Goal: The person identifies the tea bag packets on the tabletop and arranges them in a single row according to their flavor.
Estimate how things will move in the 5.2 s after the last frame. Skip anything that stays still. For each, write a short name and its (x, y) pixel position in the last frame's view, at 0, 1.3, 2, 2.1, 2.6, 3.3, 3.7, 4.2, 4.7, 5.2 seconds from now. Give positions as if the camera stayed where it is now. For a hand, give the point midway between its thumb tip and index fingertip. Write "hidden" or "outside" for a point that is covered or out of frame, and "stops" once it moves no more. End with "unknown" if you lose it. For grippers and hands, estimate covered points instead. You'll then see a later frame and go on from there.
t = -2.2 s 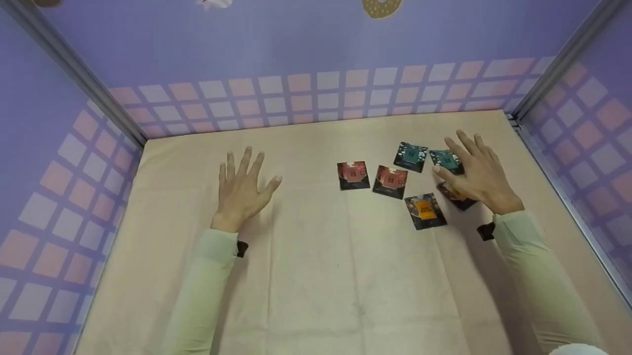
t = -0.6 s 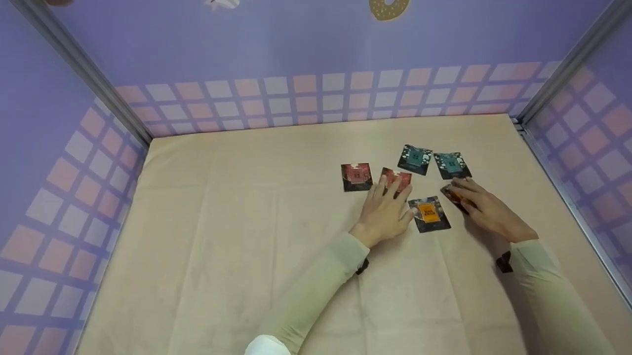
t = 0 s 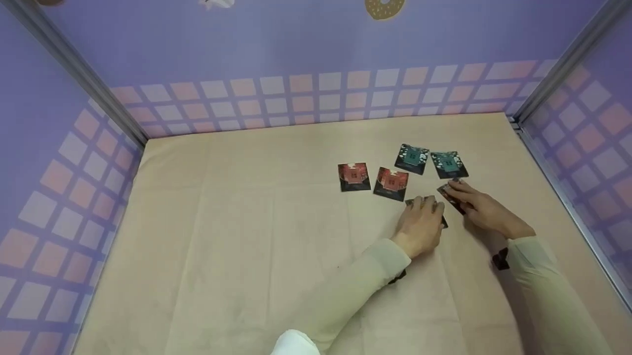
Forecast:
dark tea packet with orange label: (427, 213) (419, 223) (393, 232) (388, 232) (359, 233) (317, 231) (284, 228) (259, 230) (245, 236) (241, 235)
left hand: (437, 210) (426, 229) (401, 236) (398, 235) (369, 236) (329, 232) (296, 228) (271, 227) (255, 232) (250, 232)

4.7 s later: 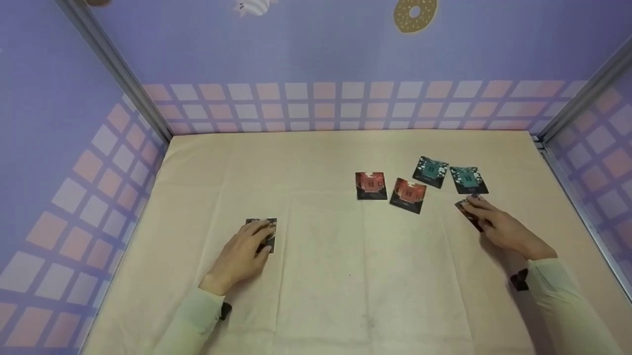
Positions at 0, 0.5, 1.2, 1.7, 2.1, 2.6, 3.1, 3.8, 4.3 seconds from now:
dark tea packet with orange label: (477, 212) (476, 213) (464, 223) (448, 230) (425, 234) (395, 234) (365, 232) (330, 235) (313, 236)
right hand: (467, 209) (465, 209) (453, 220) (437, 226) (414, 231) (386, 233) (355, 232) (319, 236) (301, 234)

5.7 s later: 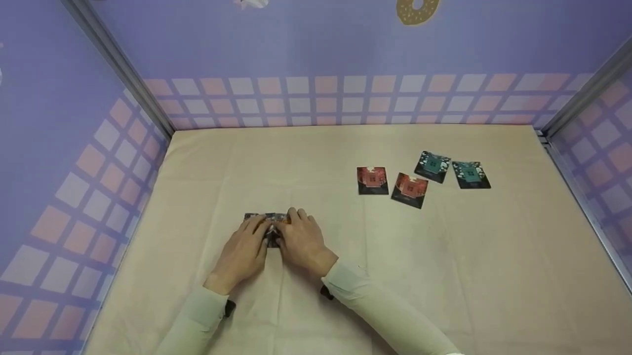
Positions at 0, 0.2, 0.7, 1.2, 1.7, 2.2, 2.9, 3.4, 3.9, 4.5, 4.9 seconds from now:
red tea packet: (410, 190) (410, 190) (410, 190) (410, 190) (410, 190) (410, 190) (409, 194) (406, 201) (403, 210) (388, 219) (374, 223)
right hand: (273, 226) (273, 226) (296, 218) (343, 194) (379, 183) (396, 183) (397, 190) (394, 199) (390, 207) (376, 216) (362, 223)

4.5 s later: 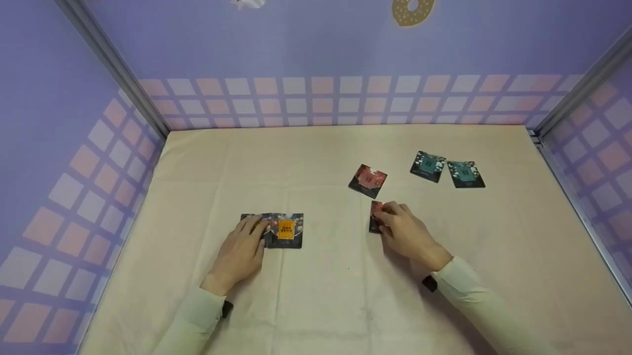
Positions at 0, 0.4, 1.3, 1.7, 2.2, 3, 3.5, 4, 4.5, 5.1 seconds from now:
red tea packet: (385, 218) (371, 222) (343, 229) (335, 229) (326, 231) (319, 231) stops
right hand: (373, 216) (359, 222) (331, 229) (322, 230) (312, 231) (304, 232) (302, 232) (311, 218) (330, 197) (348, 183)

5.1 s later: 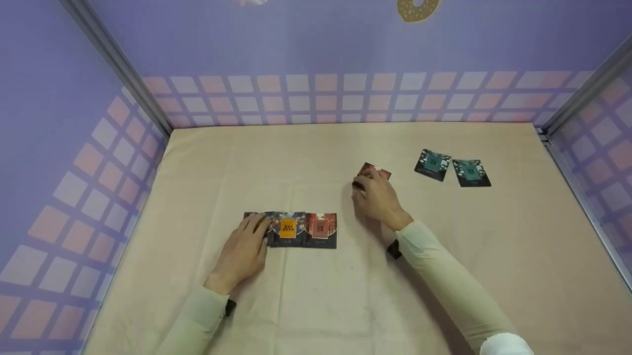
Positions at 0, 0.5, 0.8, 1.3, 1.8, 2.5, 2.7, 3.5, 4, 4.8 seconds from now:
red tea packet: (371, 179) (371, 179) (371, 179) (371, 180) (372, 184) (371, 196) (370, 200) (360, 220) (355, 228) (353, 232)
right hand: (351, 182) (358, 177) (360, 175) (360, 178) (361, 183) (359, 196) (358, 201) (349, 221) (343, 230) (341, 232)

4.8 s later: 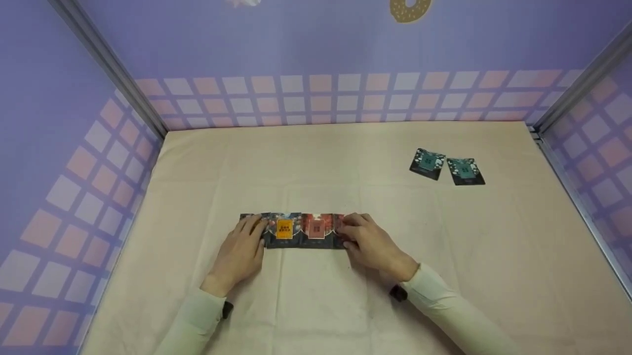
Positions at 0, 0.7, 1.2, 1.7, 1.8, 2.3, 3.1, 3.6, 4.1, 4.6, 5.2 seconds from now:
teal tea packet: (428, 164) (428, 164) (428, 164) (428, 164) (428, 164) (426, 163) (427, 165) (425, 170) (424, 178) (425, 188) (424, 201)
right hand: (337, 232) (353, 202) (378, 174) (402, 158) (404, 157) (415, 155) (417, 162) (415, 167) (415, 177) (417, 188) (415, 200)

